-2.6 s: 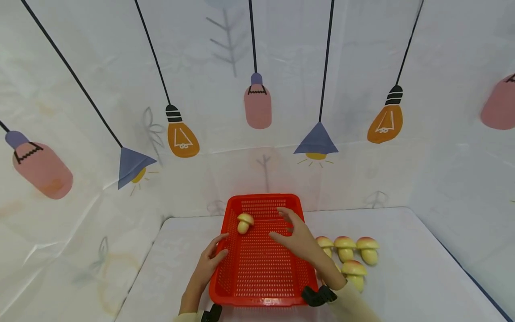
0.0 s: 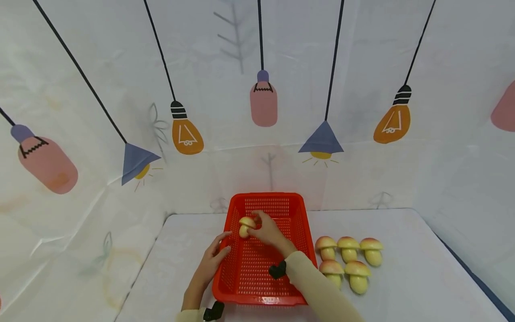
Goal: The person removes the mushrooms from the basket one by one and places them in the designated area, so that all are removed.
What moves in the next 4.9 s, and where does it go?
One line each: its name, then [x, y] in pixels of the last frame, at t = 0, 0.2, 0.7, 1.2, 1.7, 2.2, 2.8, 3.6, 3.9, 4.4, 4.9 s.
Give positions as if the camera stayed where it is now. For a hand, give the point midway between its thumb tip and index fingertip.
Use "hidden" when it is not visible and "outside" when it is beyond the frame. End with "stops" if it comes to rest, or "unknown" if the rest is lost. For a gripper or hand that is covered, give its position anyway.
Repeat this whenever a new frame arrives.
yellow toy mushroom with reddish cap: [246, 226] [246, 230] [245, 236] [244, 237] [245, 236] [244, 235] [243, 235] [244, 236] [248, 231] [253, 230] [263, 231]
right hand: [250, 224] [249, 225] [246, 235] [245, 234] [243, 234] [243, 232] [243, 231] [242, 235] [245, 228] [250, 227] [261, 228]

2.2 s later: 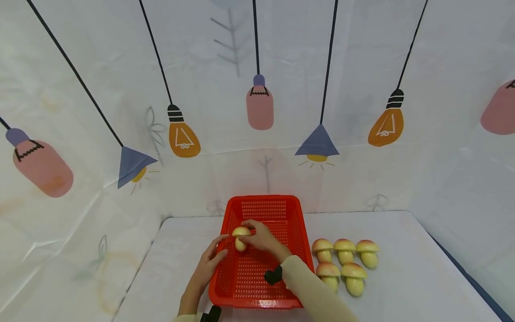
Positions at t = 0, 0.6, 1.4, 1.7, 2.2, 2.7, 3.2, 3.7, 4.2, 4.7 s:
yellow toy mushroom with reddish cap: [241, 238] [240, 238] [241, 239] [245, 234] [249, 233] [260, 234] [269, 233] [278, 236] [291, 237] [304, 241]
right hand: [239, 235] [240, 233] [239, 237] [242, 231] [247, 229] [258, 230] [269, 229] [279, 231] [292, 233] [308, 236]

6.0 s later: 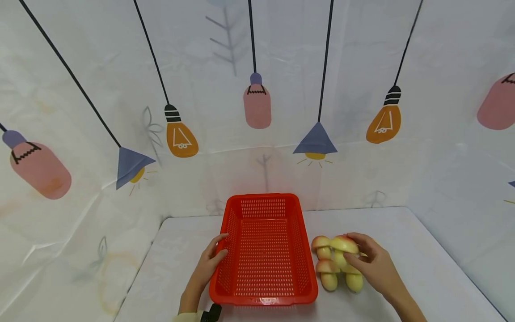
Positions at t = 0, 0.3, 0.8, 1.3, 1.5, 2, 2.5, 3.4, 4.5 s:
yellow toy mushroom with reddish cap: [343, 251] [350, 255] [360, 261] [368, 262] [373, 262] [381, 267] [383, 272] [381, 277] [377, 275]
right hand: [347, 246] [355, 249] [366, 256] [374, 258] [379, 259] [387, 264] [387, 269] [383, 273] [382, 268]

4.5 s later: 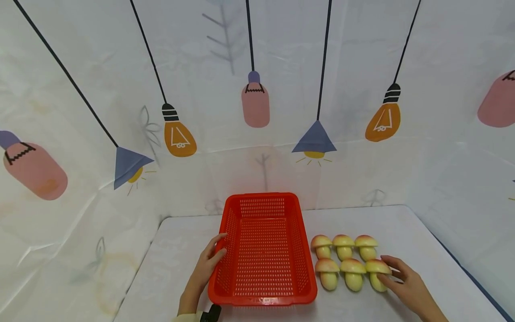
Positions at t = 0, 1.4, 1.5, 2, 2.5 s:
left hand: [225, 243] [221, 238] [221, 239] [217, 238] [209, 237]

